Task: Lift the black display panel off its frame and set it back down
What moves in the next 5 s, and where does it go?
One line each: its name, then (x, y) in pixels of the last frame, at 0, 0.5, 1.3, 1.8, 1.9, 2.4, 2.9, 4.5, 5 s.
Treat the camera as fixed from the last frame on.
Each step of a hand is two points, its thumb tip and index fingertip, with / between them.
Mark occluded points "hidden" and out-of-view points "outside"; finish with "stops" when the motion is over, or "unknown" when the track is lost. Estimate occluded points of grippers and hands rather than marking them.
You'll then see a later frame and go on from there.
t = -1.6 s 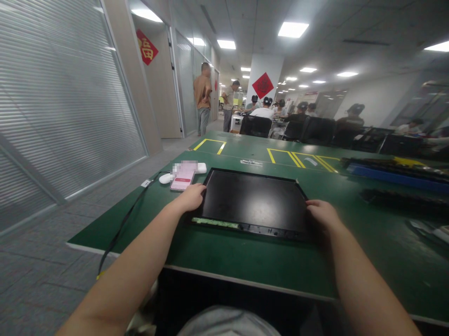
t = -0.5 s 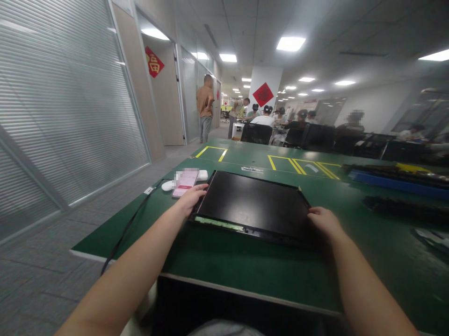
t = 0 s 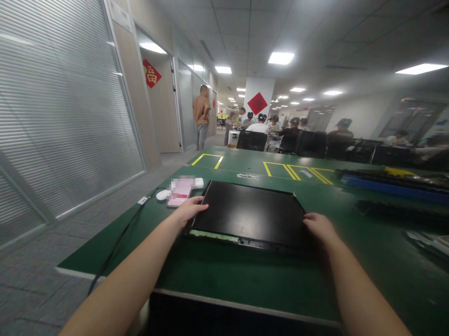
black display panel: (250, 213) (250, 208) (251, 205) (251, 197) (253, 196) (283, 194) (341, 200) (331, 206) (330, 204)
left hand: (211, 207)/(210, 199) (211, 201)/(208, 191) (211, 199)/(212, 186) (202, 193)/(205, 182) (198, 192)/(203, 182) (207, 198)/(208, 193) (211, 216)/(211, 204) (211, 218)/(212, 208) (212, 218)/(212, 208)

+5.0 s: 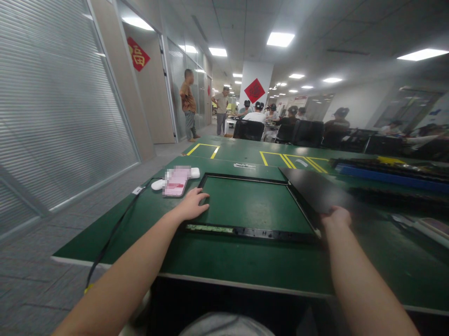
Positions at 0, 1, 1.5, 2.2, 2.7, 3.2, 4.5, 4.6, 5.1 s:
black display panel: (323, 191) (327, 189) (282, 175) (248, 187) (239, 190) (242, 188) (250, 195) stops
left hand: (209, 206)/(209, 197) (208, 200)/(208, 192) (203, 181)/(203, 180) (194, 181)/(196, 177) (193, 179)/(197, 172) (198, 181)/(200, 173) (209, 195)/(208, 188) (210, 196)/(207, 187) (210, 196)/(209, 183)
right hand: (331, 202)/(336, 200) (334, 199)/(341, 197) (330, 194)/(330, 189) (304, 198)/(300, 194) (296, 201)/(294, 200) (297, 202)/(295, 197) (297, 200)/(300, 195) stops

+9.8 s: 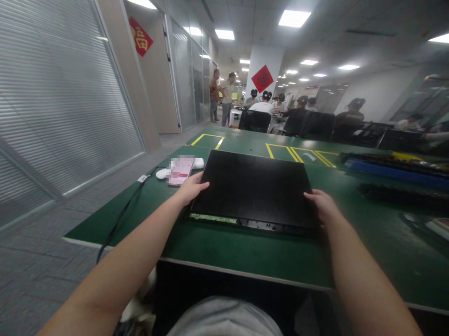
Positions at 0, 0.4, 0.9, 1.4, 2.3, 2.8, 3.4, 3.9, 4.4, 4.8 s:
left hand: (214, 185)/(214, 172) (214, 184)/(213, 170) (213, 185)/(213, 172) (213, 186)/(213, 173) (212, 187)/(212, 176) (211, 189)/(207, 183) stops

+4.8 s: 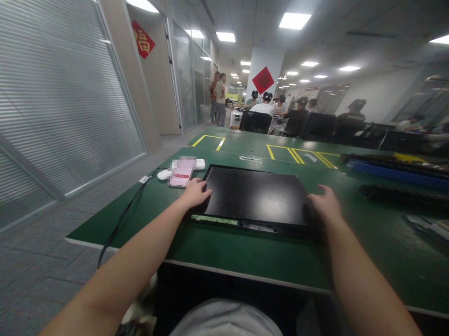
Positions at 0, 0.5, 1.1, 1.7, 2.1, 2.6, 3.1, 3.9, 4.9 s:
left hand: (210, 190)/(207, 186) (210, 191)/(207, 186) (210, 190)/(207, 186) (210, 191)/(207, 185) (210, 190)/(206, 185) (223, 210)/(228, 196) (226, 218)/(233, 205) (227, 217)/(231, 209) (214, 189)/(215, 184)
right hand: (309, 195)/(318, 187) (310, 198)/(313, 190) (309, 199)/(310, 190) (306, 199)/(305, 191) (316, 197)/(311, 193) (307, 200)/(304, 195) (297, 203)/(291, 197) (297, 203)/(291, 198) (300, 230)/(296, 199)

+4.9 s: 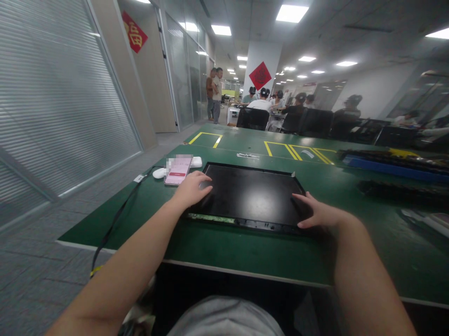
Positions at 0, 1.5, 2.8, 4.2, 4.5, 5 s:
left hand: (211, 186)/(212, 182) (198, 187)/(202, 183) (195, 187)/(203, 182) (199, 178)/(201, 169) (200, 179)/(199, 169) (204, 177)/(205, 172)
right hand: (298, 226)/(293, 195) (295, 219)/(296, 195) (310, 206)/(301, 199) (306, 201)/(300, 199) stops

